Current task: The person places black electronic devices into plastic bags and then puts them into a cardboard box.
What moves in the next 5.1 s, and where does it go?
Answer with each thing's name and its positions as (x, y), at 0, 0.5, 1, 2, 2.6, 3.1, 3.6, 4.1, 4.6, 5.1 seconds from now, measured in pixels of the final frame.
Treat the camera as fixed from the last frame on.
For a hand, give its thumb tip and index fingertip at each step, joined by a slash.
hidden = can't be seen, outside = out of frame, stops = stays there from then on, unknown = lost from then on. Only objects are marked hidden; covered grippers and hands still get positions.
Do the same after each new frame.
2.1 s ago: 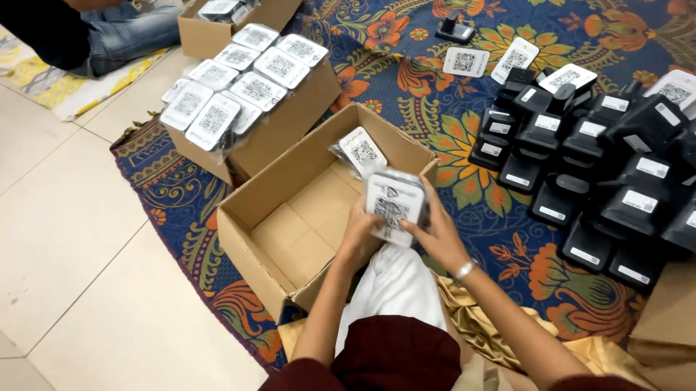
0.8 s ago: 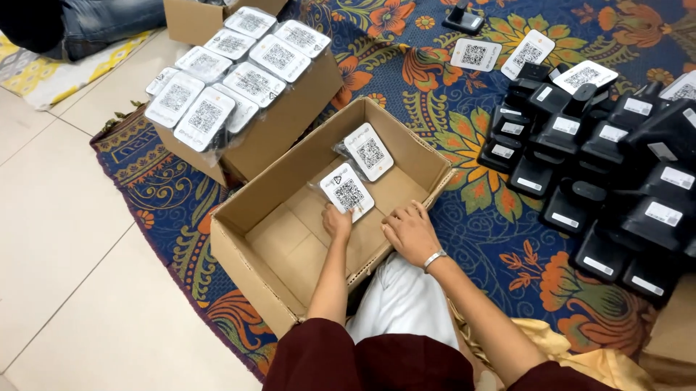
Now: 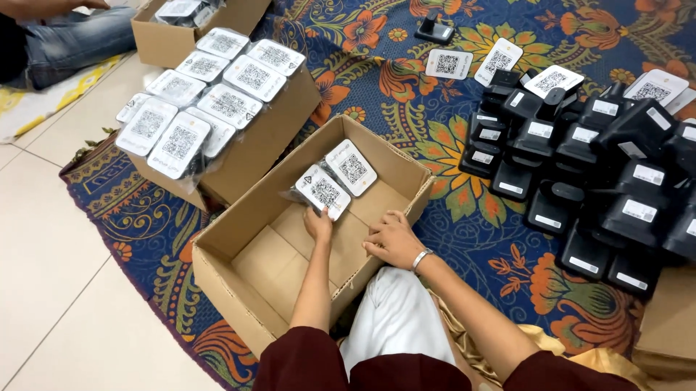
bagged QR code device: (323, 192) (325, 191) (327, 191) (307, 204) (302, 199) stops
clear plastic bag: hidden hidden hidden hidden hidden outside outside (578, 282) (542, 283) (533, 274)
left hand: (325, 208)/(314, 206) (324, 208)/(317, 205) (329, 207)/(320, 211) (324, 200)/(315, 195) (544, 221)/(541, 212) outside outside (573, 287)/(578, 278) (510, 271)/(509, 268) (495, 257)/(492, 252)
right hand: (366, 245)/(370, 250) (367, 246)/(371, 252) (367, 245)/(371, 246) (360, 242)/(361, 234) (616, 296)/(644, 279) outside outside (570, 287)/(571, 266) (558, 293)/(550, 281) (567, 299)/(570, 290)

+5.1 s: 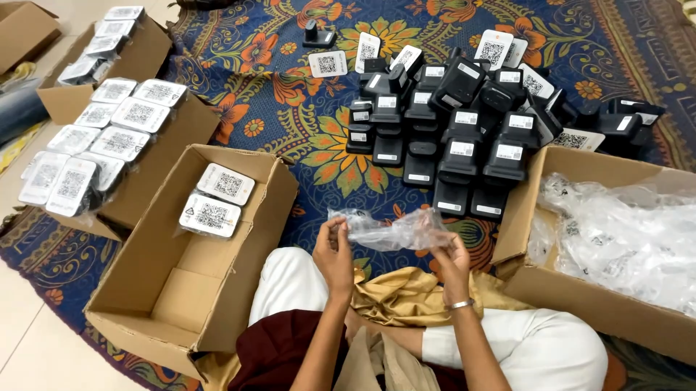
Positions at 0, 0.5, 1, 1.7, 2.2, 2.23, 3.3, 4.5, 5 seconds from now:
black device with QR code plate: (360, 139) (360, 139) (360, 139) (360, 139) (360, 139) (360, 139) (360, 139) hidden (378, 141)
clear plastic bag: (389, 230) (380, 229) (386, 235) (400, 244) (405, 231) (402, 231) (390, 230) (350, 158) (331, 174)
left hand: (343, 224)/(343, 221) (334, 225)/(336, 213) (340, 225)/(337, 215) (360, 232)/(357, 242) (345, 221)/(346, 218) (344, 220)/(345, 218) (426, 272)/(407, 232) (344, 210)/(327, 194) (335, 202)/(314, 192)
right hand: (431, 244)/(433, 236) (419, 248)/(427, 242) (440, 237)/(416, 242) (467, 236)/(432, 224) (480, 236)/(456, 205) (480, 235)/(448, 209) (443, 248)/(412, 231) (416, 250)/(412, 242) (385, 149)/(385, 125)

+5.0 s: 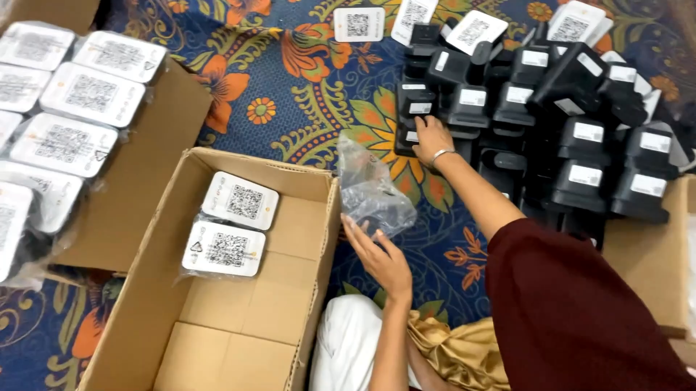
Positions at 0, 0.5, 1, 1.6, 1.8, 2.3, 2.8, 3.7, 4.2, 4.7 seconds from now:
black device with QR code plate: (411, 139) (412, 200) (473, 342) (462, 338) (451, 327) (482, 344) (517, 312) outside outside (544, 344)
clear plastic bag: (372, 193) (372, 208) (422, 252) (431, 307) (444, 292) (437, 281) (428, 279) (472, 317) (438, 280) (466, 265)
left hand: (376, 232)/(348, 219) (369, 241)/(351, 225) (418, 287)/(414, 270) (406, 309)/(404, 291) (421, 284)/(418, 262) (408, 275)/(409, 250) (401, 271)/(402, 247) (491, 269)/(509, 249) (502, 323)/(539, 286) (515, 331)/(545, 289)
right hand: (413, 146)/(416, 116) (404, 229)/(408, 200) (466, 329)/(459, 316) (448, 322)/(434, 282) (457, 319)/(436, 280) (453, 332)/(461, 283) (486, 303)/(498, 287) (573, 288)/(547, 291) (499, 312)/(497, 288) (468, 263)/(484, 258)

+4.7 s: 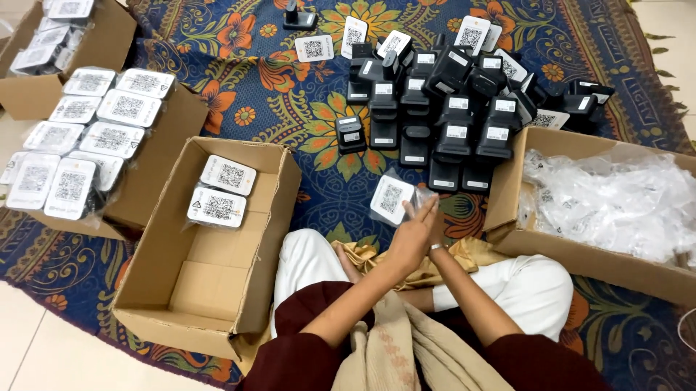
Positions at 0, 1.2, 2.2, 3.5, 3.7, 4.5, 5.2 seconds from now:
black device with QR code plate: (393, 200) (386, 233) (390, 234) (402, 209) (415, 187) (202, 244) (212, 232)
clear plastic bag: (396, 200) (394, 214) (396, 220) (403, 212) (412, 184) (198, 244) (210, 233)
left hand: (422, 234)/(436, 200) (380, 171)/(377, 171) (389, 197)/(390, 201) (395, 200)/(382, 199) (394, 191)/(387, 190) (211, 252)/(208, 247) (225, 240)/(225, 238)
right hand: (404, 204)/(419, 202) (432, 209)/(430, 205) (415, 213)/(411, 212) (424, 228)/(427, 224) (415, 217)/(415, 201) (245, 253)/(242, 248) (245, 252)/(249, 253)

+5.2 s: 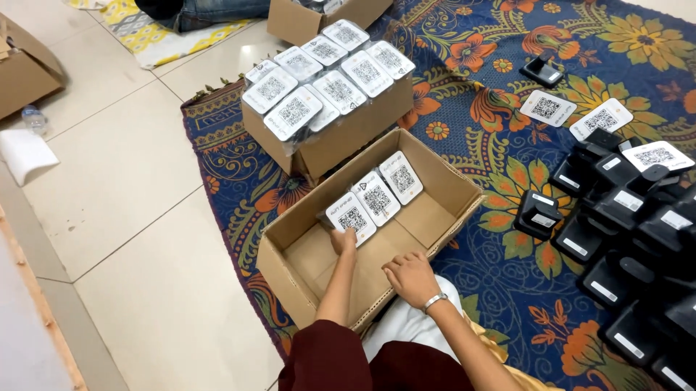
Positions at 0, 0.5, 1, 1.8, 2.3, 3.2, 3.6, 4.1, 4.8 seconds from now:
clear plastic bag: hidden hidden hidden hidden hidden outside outside outside (644, 352)
left hand: (352, 232)/(351, 229) (354, 226)/(336, 225) (356, 226)/(330, 229) (395, 237)/(393, 232) (640, 364)/(635, 356) outside outside (657, 340)/(670, 365) (614, 360)/(608, 340)
right hand: (387, 269)/(386, 270) (384, 268)/(383, 271) (384, 269)/(382, 271) (389, 287)/(389, 268) outside outside outside outside (660, 390)/outside

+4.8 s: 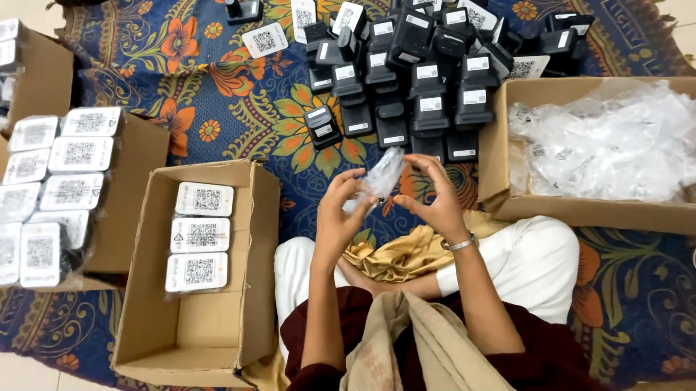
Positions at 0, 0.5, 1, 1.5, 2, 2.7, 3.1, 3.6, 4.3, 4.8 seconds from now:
clear plastic bag: (377, 179) (389, 198) (382, 206) (374, 208) (398, 199) (392, 221) (394, 227) (378, 209) (384, 212) (394, 216)
left hand: (372, 199)/(362, 190) (372, 189)/(361, 188) (385, 194)/(374, 191) (418, 212)/(415, 204) (368, 189)/(361, 178) (353, 183)/(351, 183) (366, 191)/(364, 192) (324, 183)/(323, 185) (316, 179)/(315, 184) (332, 177)/(327, 179)
right hand: (395, 196)/(405, 158) (400, 194)/(414, 189) (421, 193)/(389, 185) (405, 210)/(399, 195) (396, 216)/(388, 203) (402, 233)/(393, 212) (408, 221)/(389, 213) (428, 215)/(414, 198) (438, 218)/(435, 175) (428, 219)/(446, 158)

